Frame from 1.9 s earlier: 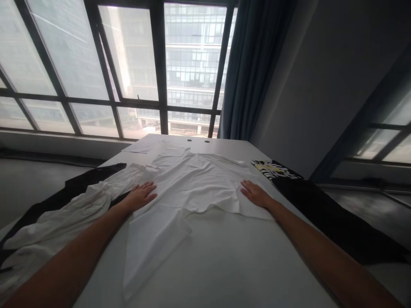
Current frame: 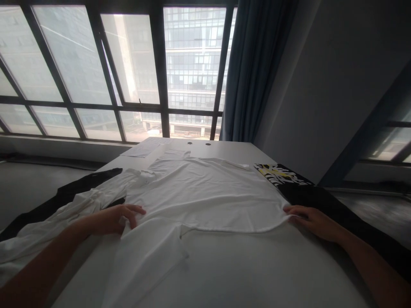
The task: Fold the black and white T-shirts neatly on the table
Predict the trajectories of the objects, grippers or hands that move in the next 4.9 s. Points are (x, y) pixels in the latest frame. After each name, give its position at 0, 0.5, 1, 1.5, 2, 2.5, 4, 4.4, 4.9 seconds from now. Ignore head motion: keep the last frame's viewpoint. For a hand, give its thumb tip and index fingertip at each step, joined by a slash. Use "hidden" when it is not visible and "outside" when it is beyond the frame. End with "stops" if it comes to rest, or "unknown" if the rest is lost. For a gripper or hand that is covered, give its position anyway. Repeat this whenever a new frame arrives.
left hand: (134, 232)/(134, 230) (135, 204)/(126, 209) (141, 204)/(132, 209) (133, 201)/(127, 203) (134, 209)/(130, 203) unknown
right hand: (285, 216)/(285, 217) (294, 202)/(297, 209) (286, 208)/(284, 197) (285, 202)/(281, 196) (286, 202)/(286, 199) (289, 203)/(284, 195) (264, 206)/(259, 198) (260, 210)/(258, 200) (267, 207)/(266, 199)

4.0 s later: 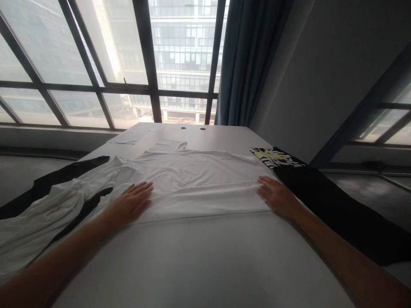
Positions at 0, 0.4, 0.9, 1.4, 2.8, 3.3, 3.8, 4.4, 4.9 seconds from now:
left hand: (149, 200)/(154, 189) (151, 204)/(153, 189) (146, 200)/(149, 185) (152, 225)/(159, 215) (156, 173)/(150, 177) (165, 149)/(158, 148) unknown
right hand: (259, 189)/(255, 181) (256, 193)/(253, 183) (262, 190)/(260, 182) (264, 214)/(255, 203) (258, 192)/(255, 186) (259, 190)/(257, 186) (260, 190)/(257, 186) (260, 191)/(256, 186) (259, 189)/(255, 182)

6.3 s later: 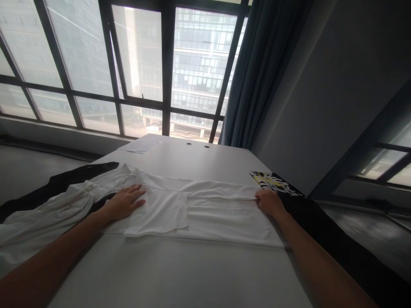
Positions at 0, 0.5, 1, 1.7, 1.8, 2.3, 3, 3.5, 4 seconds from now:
left hand: (144, 201)/(145, 193) (146, 178)/(142, 176) (141, 170)/(140, 171) (169, 194)/(170, 186) (163, 193)/(166, 184) (161, 190)/(162, 181) (161, 190)/(161, 180) (155, 181)/(153, 176) (154, 182)/(151, 176)
right hand: (260, 198)/(255, 198) (264, 199)/(258, 198) (267, 201)/(260, 200) (239, 201)/(238, 193) (244, 201)/(244, 194) (203, 185)/(206, 175) (225, 187)/(229, 181) (229, 184)/(232, 179) (225, 188)/(228, 183)

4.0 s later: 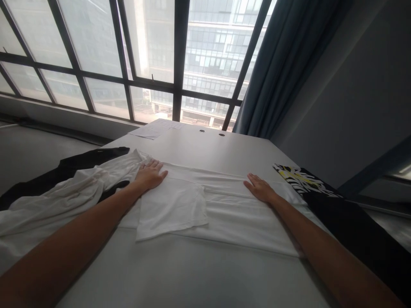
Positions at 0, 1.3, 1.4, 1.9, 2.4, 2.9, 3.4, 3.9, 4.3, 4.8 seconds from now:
white T-shirt: (209, 204) (213, 195) (223, 191) (230, 195) (235, 200) (227, 197) (221, 188) (223, 187) (223, 198) (217, 200)
left hand: (166, 171)/(163, 164) (180, 137)/(168, 136) (194, 127)/(182, 126) (188, 182)/(179, 169) (184, 168)/(182, 160) (188, 153)/(188, 150) (187, 148)/(182, 144) (206, 206)/(208, 197) (194, 213)/(198, 204) (178, 223)/(181, 220)
right hand: (245, 182)/(247, 176) (273, 191)/(274, 184) (277, 194)/(278, 192) (275, 192)/(278, 190) (281, 201)/(284, 202) (274, 208)/(281, 211) (262, 210)/(262, 209) (258, 206)/(261, 210) (259, 219)/(263, 227) (263, 223)/(252, 220)

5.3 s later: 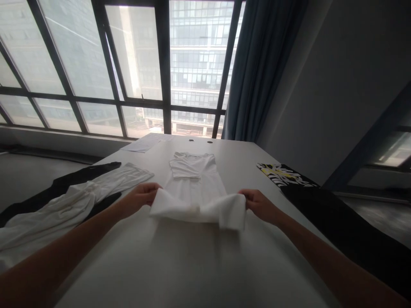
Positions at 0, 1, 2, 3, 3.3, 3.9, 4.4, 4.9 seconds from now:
left hand: (163, 193)/(162, 196) (166, 202)/(165, 191) (166, 219)/(165, 220) (167, 195)/(166, 191) (171, 180)/(167, 181) (170, 178)/(169, 180) (168, 178)/(167, 179) (171, 182)/(169, 177)
right hand: (233, 200)/(233, 205) (225, 208)/(222, 199) (231, 212)/(232, 212) (220, 187)/(221, 184) (220, 186)/(221, 185) (222, 178)/(226, 181) (218, 180)/(225, 176) (217, 187)/(217, 173)

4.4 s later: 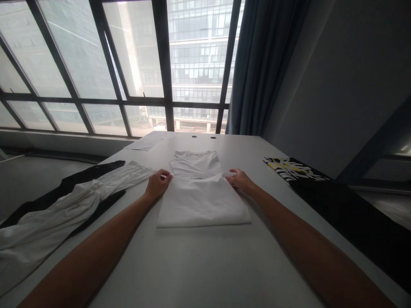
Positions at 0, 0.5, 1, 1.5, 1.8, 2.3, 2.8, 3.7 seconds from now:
left hand: (172, 176)/(170, 176) (175, 180)/(173, 175) (171, 179)/(170, 175) (171, 179)/(171, 175) (171, 180)/(173, 175) (182, 184)/(188, 173) (196, 196)/(192, 184) (167, 188)/(171, 181)
right hand: (222, 177)/(229, 172) (222, 183)/(222, 170) (222, 182)/(225, 171) (225, 182)/(227, 165) (211, 188)/(214, 177) (210, 188)/(212, 178) (209, 189)/(213, 179) (234, 185)/(230, 179)

